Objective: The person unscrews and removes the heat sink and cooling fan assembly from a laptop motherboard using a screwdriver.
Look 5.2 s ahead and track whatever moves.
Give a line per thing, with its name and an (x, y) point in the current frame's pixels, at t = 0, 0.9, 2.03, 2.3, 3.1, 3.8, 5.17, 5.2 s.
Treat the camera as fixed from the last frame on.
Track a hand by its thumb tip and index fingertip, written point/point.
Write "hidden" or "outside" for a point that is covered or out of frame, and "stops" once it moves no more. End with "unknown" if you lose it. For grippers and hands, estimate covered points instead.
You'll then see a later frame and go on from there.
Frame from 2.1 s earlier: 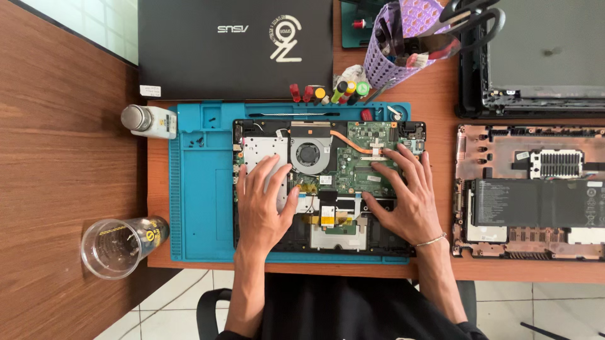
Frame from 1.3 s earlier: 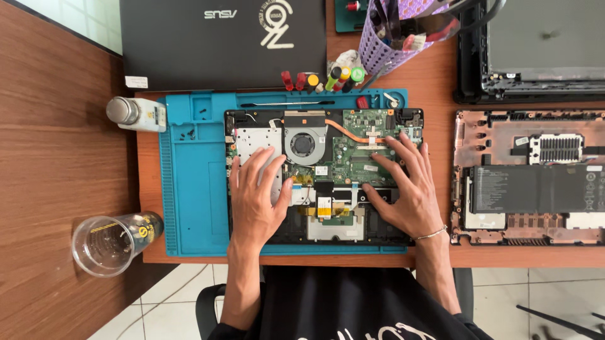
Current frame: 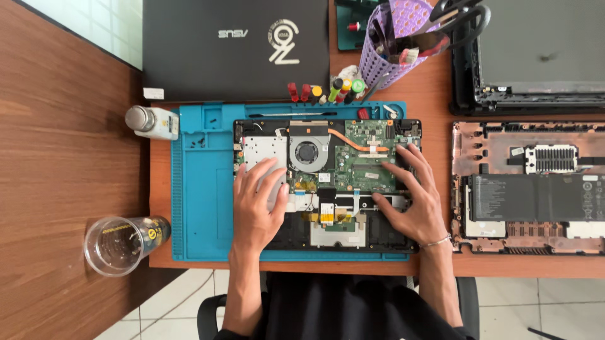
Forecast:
lime-green screwdriver with black cap: (335, 91) (335, 91) (335, 91) (335, 91) (335, 91) (339, 88) (372, 133) (375, 132)
left hand: (285, 187)/(283, 171) (241, 194)/(234, 170) (255, 184)/(252, 188) (267, 183)/(263, 183) (332, 121)/(328, 73) (349, 95)/(344, 79) (384, 132)/(376, 116) (387, 134)/(380, 116)
right hand: (374, 196)/(382, 164) (448, 173)/(439, 145) (408, 179)/(420, 155) (392, 179)/(403, 148) (379, 175)/(387, 143) (383, 171)/(389, 144) stops

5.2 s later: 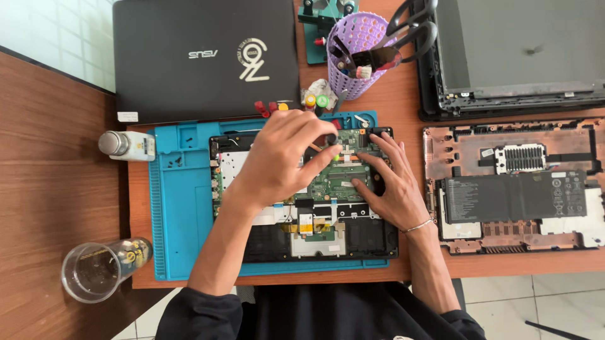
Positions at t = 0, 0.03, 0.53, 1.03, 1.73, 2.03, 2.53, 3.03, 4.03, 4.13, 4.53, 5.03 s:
lime-green screwdriver with black cap: (334, 148) (337, 148) (359, 150) (361, 150) hidden hidden hidden hidden hidden hidden hidden hidden
left hand: (341, 149)/(331, 135) (343, 150)/(335, 134) (365, 153)/(363, 134) (368, 151)/(367, 132) (378, 159)/(369, 150) (380, 157)/(369, 152) (372, 158)/(376, 148) (367, 174)/(378, 149) (364, 160)/(374, 147) (362, 160)/(369, 149) (360, 162)/(370, 150) (359, 164)/(366, 152)

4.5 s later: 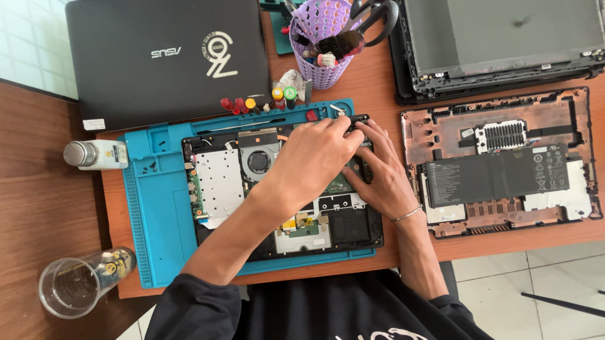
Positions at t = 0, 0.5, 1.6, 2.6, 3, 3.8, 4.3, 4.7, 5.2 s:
left hand: (340, 154)/(348, 141) (338, 156)/(345, 142) (333, 155)/(340, 138) (332, 163)/(341, 146) (333, 159)/(340, 141) (330, 154)/(334, 143) stops

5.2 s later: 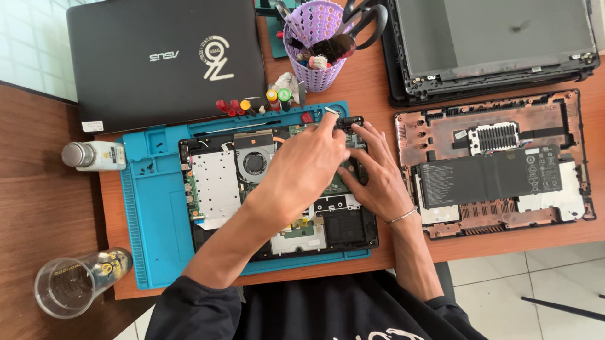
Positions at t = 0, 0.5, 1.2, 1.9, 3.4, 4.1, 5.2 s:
lime-green screwdriver with black cap: hidden hidden (236, 181) (157, 209) hidden (173, 201) (286, 151)
left hand: (343, 154)/(333, 146) (326, 152)/(325, 144) (236, 183)/(230, 178) (156, 224)/(149, 209) (162, 190)/(158, 157) (182, 186)/(182, 174) (293, 152)/(284, 151)
right hand: (340, 171)/(343, 152) (340, 171)/(342, 150) (315, 180)/(312, 160) (244, 207)/(235, 188) (239, 200)/(230, 181) (260, 195)/(247, 165) (333, 163)/(333, 149)

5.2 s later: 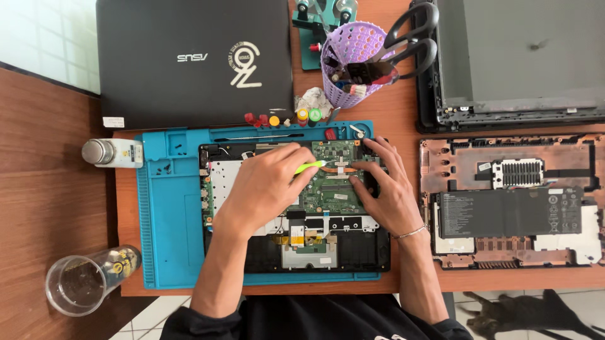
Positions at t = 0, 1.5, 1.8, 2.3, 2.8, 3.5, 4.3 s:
lime-green screwdriver with black cap: (310, 166) hidden hidden hidden hidden (179, 193) (166, 206)
left hand: (317, 168)/(308, 165) (344, 155)/(346, 148) (346, 157)/(343, 153) (342, 160)/(345, 153) (334, 161)/(339, 152) (177, 198)/(190, 196) (153, 216)/(180, 222)
right hand: (352, 179)/(354, 165) (351, 181)/(353, 167) (349, 181)/(353, 168) (348, 182)/(352, 155) (344, 182)/(348, 170) (369, 181)/(384, 146) (372, 189)/(380, 150)

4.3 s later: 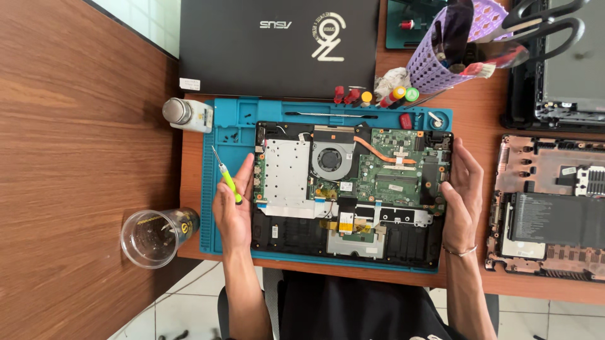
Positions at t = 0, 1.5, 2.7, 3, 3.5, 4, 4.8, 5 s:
lime-green screwdriver with black cap: (227, 177) (229, 174) (392, 144) (394, 141) (397, 141) hidden hidden hidden
left hand: (216, 184)/(237, 194) (217, 181)/(237, 193) (405, 147)/(393, 143) (410, 144)/(396, 141) (411, 142)/(398, 140) (415, 148)/(427, 132) (418, 155)/(432, 136) (414, 152)/(425, 139)
right hand: (442, 188)/(459, 147) (432, 185)/(451, 149) (406, 172)/(408, 155) (407, 171)/(409, 157) (408, 169)/(410, 158) (410, 167)/(412, 157) (413, 169)/(417, 148) (412, 168)/(416, 152)

